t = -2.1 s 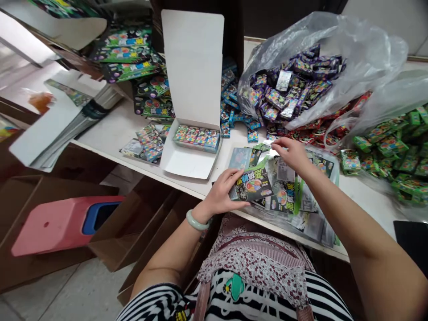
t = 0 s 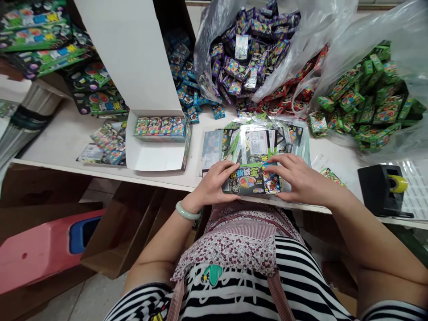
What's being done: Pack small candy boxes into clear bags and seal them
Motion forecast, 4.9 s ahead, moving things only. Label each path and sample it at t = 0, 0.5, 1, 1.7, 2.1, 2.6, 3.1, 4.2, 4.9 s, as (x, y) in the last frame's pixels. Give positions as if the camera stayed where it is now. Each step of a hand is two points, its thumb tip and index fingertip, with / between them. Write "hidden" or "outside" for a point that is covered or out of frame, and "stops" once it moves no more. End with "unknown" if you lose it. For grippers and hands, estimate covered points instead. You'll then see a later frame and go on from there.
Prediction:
clear bag with black and green printed card: (245, 180) (257, 182) (258, 194) (260, 196) (253, 196) (255, 195) (259, 192) (254, 195) (236, 185)
blue candy box: (271, 178) (268, 162) (263, 170) hidden hidden hidden hidden hidden hidden
left hand: (241, 198)/(242, 163) (258, 180)/(250, 160) (255, 186)/(250, 163) (254, 170)/(251, 169) (248, 174)/(247, 177) (247, 174)/(249, 174) (249, 170)/(250, 168) (256, 176)/(252, 172) (216, 191)/(221, 179)
right hand: (274, 189)/(262, 170) (272, 170)/(269, 159) (277, 179)/(281, 169) (267, 177)/(271, 175) (264, 175)/(268, 179) (292, 170)/(290, 161) (328, 160)/(327, 160) (255, 167)/(261, 171) (258, 167)/(257, 164)

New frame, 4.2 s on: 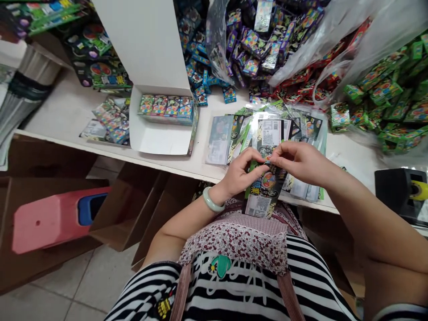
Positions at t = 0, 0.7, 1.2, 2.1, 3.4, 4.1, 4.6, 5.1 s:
clear bag with black and green printed card: (264, 189) (246, 177) (162, 106) hidden hidden hidden hidden hidden
clear bag with black and green printed card: hidden hidden hidden (202, 129) (279, 155) (266, 158) (277, 191) (271, 200)
left hand: (269, 169)/(264, 165) (226, 183)/(231, 170) (170, 116)/(176, 103) (167, 128)/(178, 123) (258, 161)/(268, 148) (262, 146)/(261, 143) (271, 184)/(269, 152) (266, 168)/(262, 163)
right hand: (268, 160)/(274, 164) (272, 160)/(269, 156) (268, 165)/(268, 164) (226, 147)/(224, 123) (290, 159)/(281, 161) (274, 171)/(276, 167) (295, 181)/(312, 159) (294, 172)/(295, 162)

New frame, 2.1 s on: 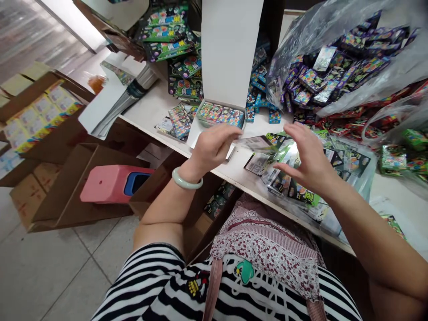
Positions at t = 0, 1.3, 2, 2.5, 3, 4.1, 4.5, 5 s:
clear bag with black and green printed card: (259, 144) (322, 181) (305, 180) (309, 214) (303, 221) (300, 219) (313, 217) (312, 216)
left hand: (236, 138)/(242, 135) (301, 181)/(313, 172) (309, 169)/(305, 165) (309, 207)/(313, 176) (311, 190)/(306, 184) (307, 192)/(309, 192) (308, 185)/(306, 185) (316, 189)/(311, 185)
right hand: (274, 162)/(277, 141) (338, 188)/(326, 188) (314, 196)/(314, 192) (336, 212)/(360, 194) (340, 202)/(342, 192) (348, 206)/(343, 196) (395, 199)/(390, 198) (415, 200)/(419, 209)

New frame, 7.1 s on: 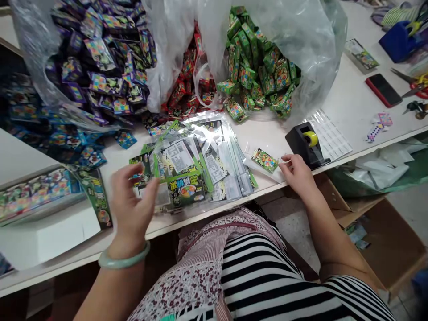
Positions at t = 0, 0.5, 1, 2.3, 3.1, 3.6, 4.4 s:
strip of clear seal stickers: (266, 164) (261, 165) (269, 156) (269, 155) (268, 150) (268, 145) (273, 147)
right hand: (280, 165)/(281, 162) (269, 174)/(267, 161) (285, 164)/(286, 158) (280, 155)/(281, 150) (282, 152)/(281, 151) (281, 146)/(284, 148) (273, 150)/(276, 146)

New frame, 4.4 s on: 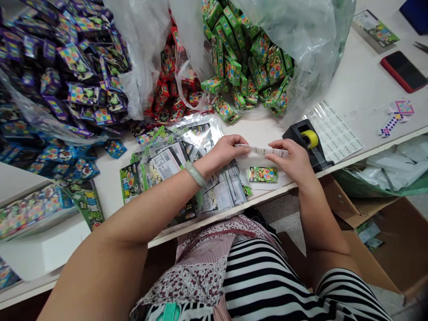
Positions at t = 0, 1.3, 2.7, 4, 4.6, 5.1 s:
strip of clear seal stickers: (266, 151) (255, 151) (266, 144) hidden (213, 201) (213, 201)
green candy box: hidden hidden hidden (164, 188) (161, 198) (167, 207)
left hand: (250, 151)/(247, 150) (254, 151)/(250, 150) (245, 146)/(249, 141) (143, 202)/(161, 192) (138, 211)/(149, 191) (161, 215)/(159, 197)
right hand: (266, 155)/(270, 149) (263, 151)/(265, 152) (264, 101)/(281, 71) (170, 188)/(173, 170) (167, 199)/(169, 184) (183, 229)/(149, 199)

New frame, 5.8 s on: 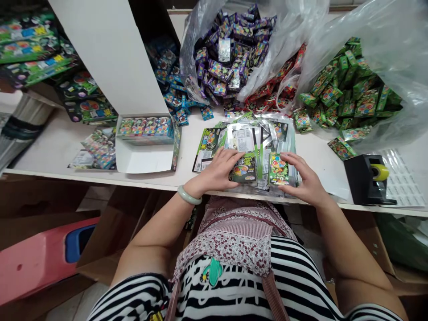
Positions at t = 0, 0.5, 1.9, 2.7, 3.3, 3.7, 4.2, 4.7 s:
clear bag with black and green printed card: (242, 168) (242, 171) (236, 160) (238, 169) (239, 161) (230, 157) (219, 151) (221, 154)
green candy box: (279, 169) (267, 170) (269, 159) (262, 168) hidden hidden hidden hidden
red candy box: hidden hidden hidden hidden hidden hidden (267, 96) (269, 119)
left hand: (240, 184)/(247, 153) (239, 190)/(249, 156) (238, 182)/(237, 143) (238, 187)/(242, 151) (240, 179)/(240, 145) (236, 174)/(232, 139) (226, 168)/(218, 133) (227, 172)/(220, 137)
right hand: (276, 185)/(278, 155) (269, 184)/(261, 157) (263, 177)/(267, 148) (263, 183)/(256, 158) (262, 159)/(257, 146) (263, 133)/(262, 123) (270, 98)/(268, 99) (275, 121)/(282, 122)

